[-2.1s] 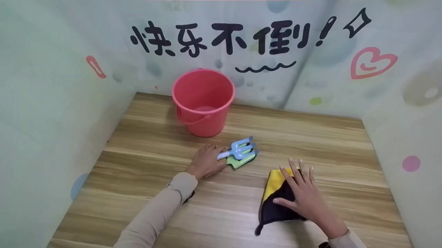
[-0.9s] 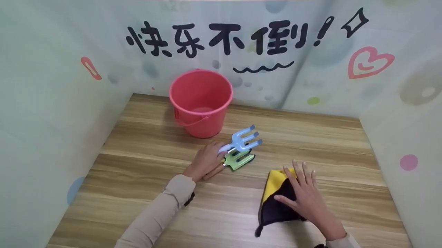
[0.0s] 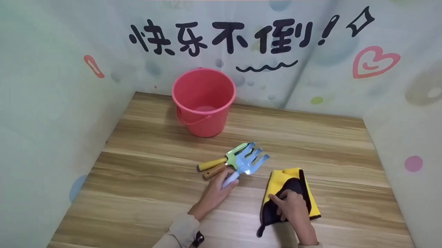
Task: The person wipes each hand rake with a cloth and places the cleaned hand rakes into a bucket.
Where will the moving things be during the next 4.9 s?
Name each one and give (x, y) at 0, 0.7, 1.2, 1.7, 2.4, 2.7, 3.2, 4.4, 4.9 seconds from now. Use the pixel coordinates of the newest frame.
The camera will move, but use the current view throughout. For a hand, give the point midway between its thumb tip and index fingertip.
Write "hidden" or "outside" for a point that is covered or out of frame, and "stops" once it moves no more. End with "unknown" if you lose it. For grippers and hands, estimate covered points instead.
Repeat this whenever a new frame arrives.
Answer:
light blue hand rake: (242, 169) (241, 172) (241, 173) (242, 172) (242, 172) (245, 171) (254, 171) stops
yellow and black cloth: (290, 192) (290, 194) (292, 195) (290, 195) (285, 197) (276, 194) (272, 191) (269, 185) (270, 183)
left hand: (236, 171) (235, 177) (236, 176) (236, 177) (237, 177) (241, 176) (250, 177) stops
right hand: (273, 193) (299, 180) (300, 182) (294, 178) (284, 176) (275, 178) (271, 170) (272, 165) (279, 165)

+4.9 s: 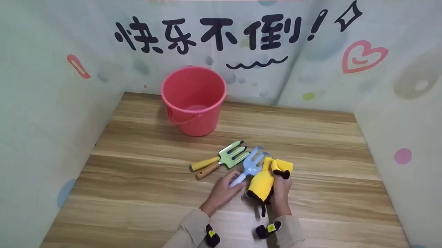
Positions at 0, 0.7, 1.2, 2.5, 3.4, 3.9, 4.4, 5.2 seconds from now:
yellow and black cloth: (264, 180) (268, 180) (270, 179) (262, 179) (271, 174) (259, 185) (258, 183) (259, 176)
right hand: (272, 162) (278, 158) (281, 158) (268, 160) (282, 156) (256, 164) (259, 160) (269, 155)

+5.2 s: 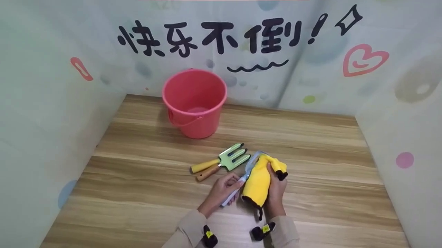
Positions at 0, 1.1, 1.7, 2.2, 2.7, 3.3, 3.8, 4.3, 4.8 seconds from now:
yellow and black cloth: (260, 179) (259, 189) (260, 182) (259, 179) (262, 179) (258, 188) (259, 183) (261, 181) (262, 181)
right hand: (269, 158) (257, 165) (266, 159) (270, 157) (273, 158) (256, 165) (262, 160) (269, 158) (274, 158)

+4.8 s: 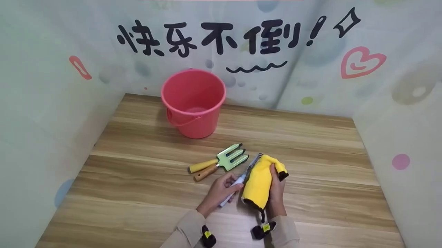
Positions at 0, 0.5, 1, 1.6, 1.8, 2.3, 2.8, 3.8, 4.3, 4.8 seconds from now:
light blue hand rake: (245, 175) (240, 171) (237, 165) (240, 169) (241, 170) (245, 173) (240, 169) (239, 168) (242, 171) (246, 175)
yellow and black cloth: (260, 181) (266, 179) (255, 183) (259, 187) (262, 185) (270, 179) (276, 179) (256, 184) (265, 177) (273, 178)
left hand: (240, 179) (236, 175) (232, 168) (235, 170) (237, 172) (240, 174) (235, 171) (235, 170) (237, 174) (240, 177)
right hand: (271, 158) (277, 158) (257, 164) (258, 164) (262, 162) (276, 163) (285, 163) (260, 165) (273, 160) (284, 162)

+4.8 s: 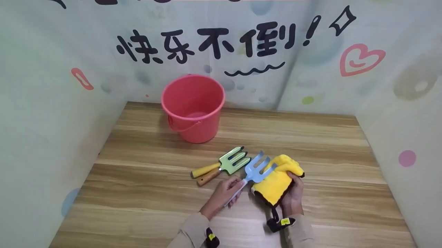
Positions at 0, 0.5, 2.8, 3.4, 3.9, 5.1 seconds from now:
light blue hand rake: (249, 178) (241, 170) (250, 180) (241, 172) (246, 174) (246, 176)
yellow and black cloth: (276, 180) (275, 174) (282, 175) (260, 180) (262, 180) (276, 171)
left hand: (243, 180) (236, 173) (244, 182) (238, 175) (241, 178) (241, 178)
right hand: (286, 163) (283, 161) (291, 164) (265, 163) (266, 165) (282, 159)

